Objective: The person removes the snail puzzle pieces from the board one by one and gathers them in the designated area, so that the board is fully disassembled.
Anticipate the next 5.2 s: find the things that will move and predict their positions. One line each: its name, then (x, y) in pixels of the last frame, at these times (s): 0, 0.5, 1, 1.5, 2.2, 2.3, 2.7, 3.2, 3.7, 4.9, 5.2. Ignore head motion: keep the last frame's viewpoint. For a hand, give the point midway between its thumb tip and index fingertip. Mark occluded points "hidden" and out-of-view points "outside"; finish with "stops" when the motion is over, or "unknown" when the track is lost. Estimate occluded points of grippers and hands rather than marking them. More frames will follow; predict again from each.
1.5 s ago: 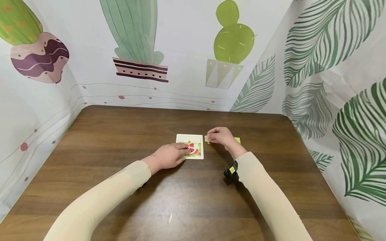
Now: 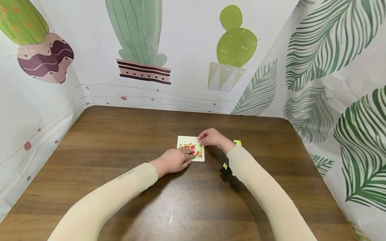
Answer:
green and white puzzle piece with red tab: (198, 148) (198, 148) (198, 148) (198, 147) (198, 147) (198, 147) (198, 147) (199, 147) (201, 144) (229, 147) (234, 150)
right hand: (199, 142) (198, 144) (199, 144) (201, 145) (201, 145) (201, 145) (202, 146) (202, 145) (205, 142) (234, 144) (239, 147)

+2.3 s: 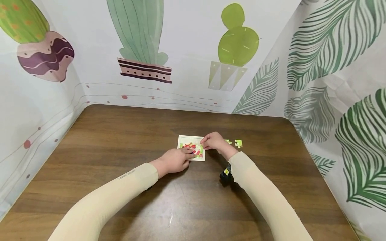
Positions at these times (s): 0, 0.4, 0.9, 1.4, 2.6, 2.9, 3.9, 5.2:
green and white puzzle piece with red tab: (199, 147) (199, 147) (199, 146) (201, 144) (230, 146) (235, 150) (239, 153) (239, 153)
right hand: (202, 145) (202, 145) (202, 145) (205, 141) (234, 143) (240, 147) (243, 150) (244, 151)

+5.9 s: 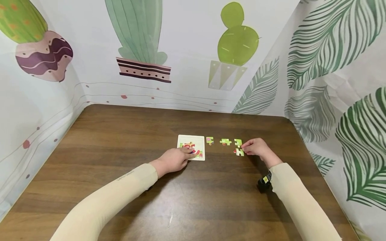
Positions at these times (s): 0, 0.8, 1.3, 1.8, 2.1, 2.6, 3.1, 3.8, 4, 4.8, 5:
right hand: (243, 150) (222, 138) (210, 138) (199, 140) (196, 141) stops

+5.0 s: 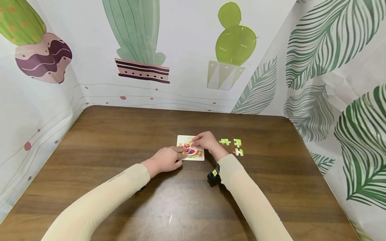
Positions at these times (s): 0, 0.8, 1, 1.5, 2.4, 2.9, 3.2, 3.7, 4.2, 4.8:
red, purple and yellow center puzzle piece: (191, 147) (191, 145) (192, 143) (204, 141) (220, 146) (225, 149) stops
right hand: (193, 143) (194, 141) (195, 140) (206, 138) (223, 142) (227, 144) (228, 145) stops

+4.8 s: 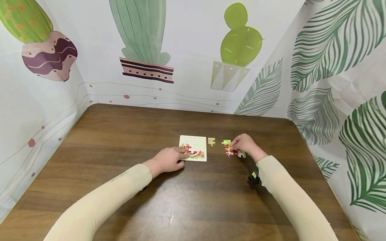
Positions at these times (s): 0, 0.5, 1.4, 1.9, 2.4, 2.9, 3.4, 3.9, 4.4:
right hand: (232, 149) (232, 148) (213, 138) (198, 141) (191, 143) stops

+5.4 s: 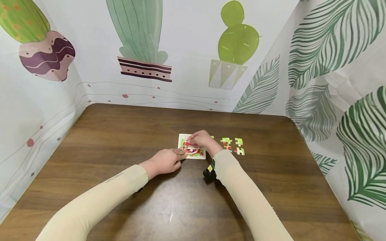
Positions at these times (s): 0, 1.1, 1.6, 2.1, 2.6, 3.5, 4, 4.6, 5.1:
green and red puzzle piece: (186, 143) (200, 141) (208, 143) (211, 147) stops
left hand: (183, 159) (184, 159) (184, 159) (183, 159) (183, 159) (184, 159) (185, 158) (186, 157) (192, 160)
right hand: (188, 142) (203, 139) (211, 142) (214, 145) (214, 147) (215, 146) (215, 146) (215, 145) (209, 144)

